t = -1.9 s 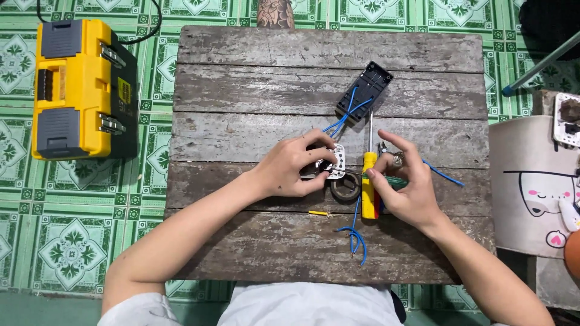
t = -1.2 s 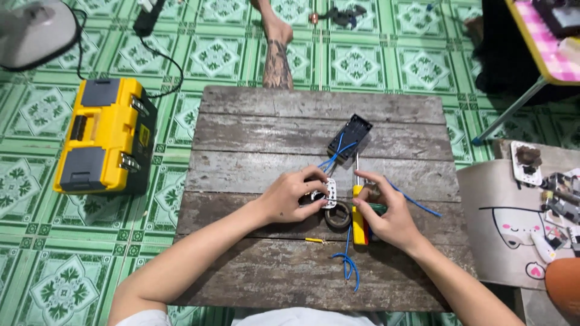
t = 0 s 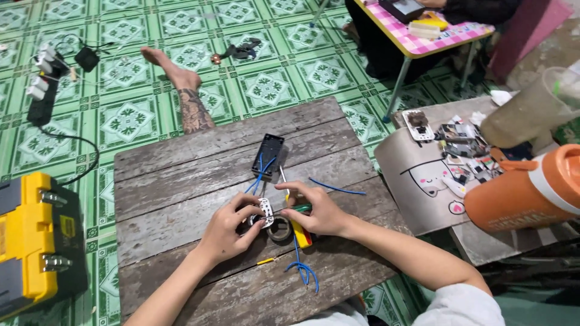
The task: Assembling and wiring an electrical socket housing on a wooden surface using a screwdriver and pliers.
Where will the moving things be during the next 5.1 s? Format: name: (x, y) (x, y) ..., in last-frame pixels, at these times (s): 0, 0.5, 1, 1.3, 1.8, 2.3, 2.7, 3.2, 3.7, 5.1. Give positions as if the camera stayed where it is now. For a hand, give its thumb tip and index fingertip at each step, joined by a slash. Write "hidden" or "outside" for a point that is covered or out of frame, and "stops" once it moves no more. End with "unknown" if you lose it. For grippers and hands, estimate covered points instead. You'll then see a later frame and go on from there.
right hand: (284, 211)/(276, 187) (284, 203)/(273, 190) (284, 208)/(272, 193) (284, 207)/(273, 194) (285, 208)/(273, 194) (285, 207)/(273, 193) (284, 208)/(273, 194) (284, 209)/(273, 196) (283, 214)/(274, 201) (286, 221)/(283, 215)

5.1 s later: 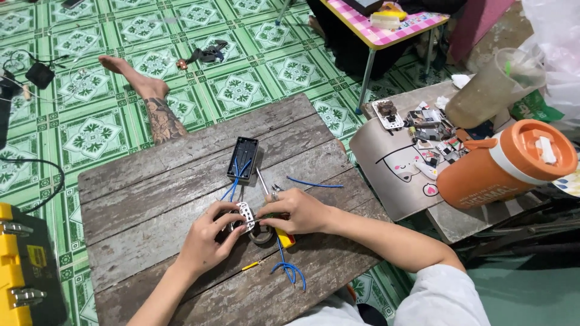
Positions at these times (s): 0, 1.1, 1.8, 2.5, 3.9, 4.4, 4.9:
small green-handled screwdriver: (275, 217) (271, 216) (272, 215) (272, 218) (265, 226) hidden hidden
right hand: (266, 224)/(262, 218) (266, 223)/(259, 217) (269, 223)/(258, 216) (266, 224)/(259, 220) (262, 231)/(258, 227) (260, 227)/(257, 222) (262, 232)/(257, 231)

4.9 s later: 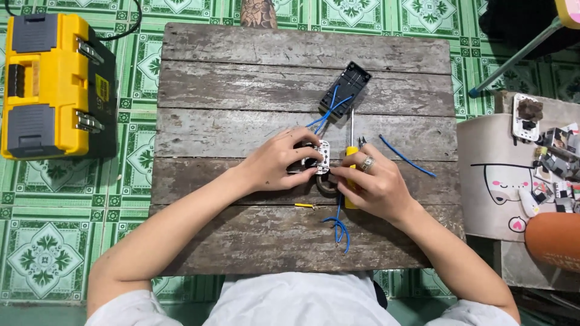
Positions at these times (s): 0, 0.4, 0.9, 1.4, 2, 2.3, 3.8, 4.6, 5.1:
white electrical socket plate: (315, 158) (315, 158) (316, 157) (315, 152) (316, 152) (317, 153) (298, 162) (305, 169) (296, 163)
small green-handled screwdriver: hidden hidden hidden hidden hidden hidden (382, 158) (368, 165) (392, 148)
left hand: (315, 169)/(319, 160) (314, 168)/(319, 160) (314, 166)/(319, 158) (315, 163)/(322, 154) (317, 164)/(321, 158) (318, 164)/(319, 159) (296, 175)/(300, 156) (297, 183)/(313, 149) (295, 149)/(296, 132)
right hand: (337, 176)/(334, 172) (337, 177)/(335, 172) (334, 171)/(332, 168) (336, 166)/(338, 168) (336, 166)/(335, 166) (336, 165)/(334, 165) (368, 151)/(357, 156) (357, 157)/(352, 154) (387, 147)/(378, 138)

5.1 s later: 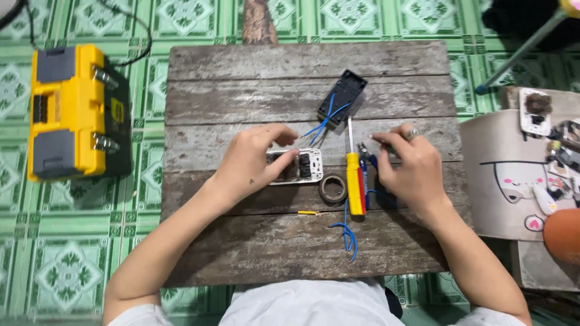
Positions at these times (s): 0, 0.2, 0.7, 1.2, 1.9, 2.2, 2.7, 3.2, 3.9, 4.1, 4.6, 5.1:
white electrical socket plate: (295, 167) (304, 160) (296, 160) (290, 153) (294, 141) (300, 137) (299, 134) (299, 133) (299, 135) (298, 135) (295, 137) (298, 140)
small green-handled screwdriver: (390, 148) (398, 128) (420, 146) (420, 146) (420, 146) (420, 146) (420, 146) (420, 146) (420, 146) (417, 144) (409, 140) (397, 147)
black socket housing with blue wires: (342, 97) (342, 88) (333, 93) (343, 93) (344, 90) (345, 91) (345, 98) (345, 104) (347, 95) (337, 105) (338, 106) (340, 110)
left hand: (293, 153)/(293, 137) (304, 136)/(305, 129) (283, 116)/(285, 110) (301, 126)/(304, 113) (299, 130)/(302, 112) (298, 151)/(302, 125) (303, 150)/(303, 124) (305, 150)/(302, 126) (306, 135)/(303, 133) (303, 136)/(304, 130) (303, 138)/(301, 136) (304, 141)/(301, 139)
right hand: (385, 146)/(375, 139) (404, 135)/(398, 125) (335, 180)/(327, 171) (314, 165)/(316, 148) (313, 120)/(314, 125) (316, 125)/(316, 129) (309, 128)/(311, 136) (304, 138)/(305, 141) (320, 130)/(310, 129) (363, 136)/(358, 133) (403, 138)/(404, 135) (385, 140)/(381, 134)

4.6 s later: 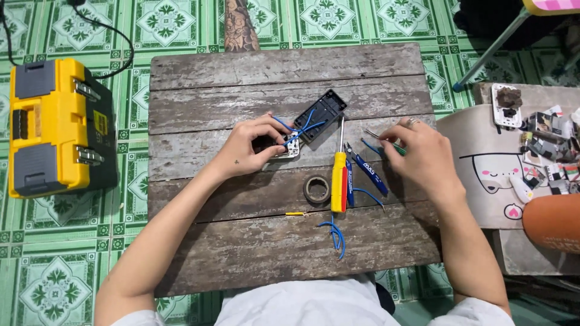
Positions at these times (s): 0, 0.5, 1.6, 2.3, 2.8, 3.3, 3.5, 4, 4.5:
white electrical socket plate: (281, 146) (285, 149) (298, 154) stops
small green-handled screwdriver: (391, 145) (380, 152) (331, 162) (326, 161) (327, 161) (329, 161) (326, 158) stops
left hand: (287, 148)/(285, 145) (289, 150)/(285, 148) (301, 158)/(299, 155) stops
right hand: (386, 143)/(386, 140) (368, 145)/(364, 140) (322, 159)/(322, 159) (320, 156)/(320, 157) (319, 157)/(322, 158) (319, 157)/(322, 157) (320, 153)/(323, 157) (317, 154)/(320, 157) (313, 159)/(319, 156)

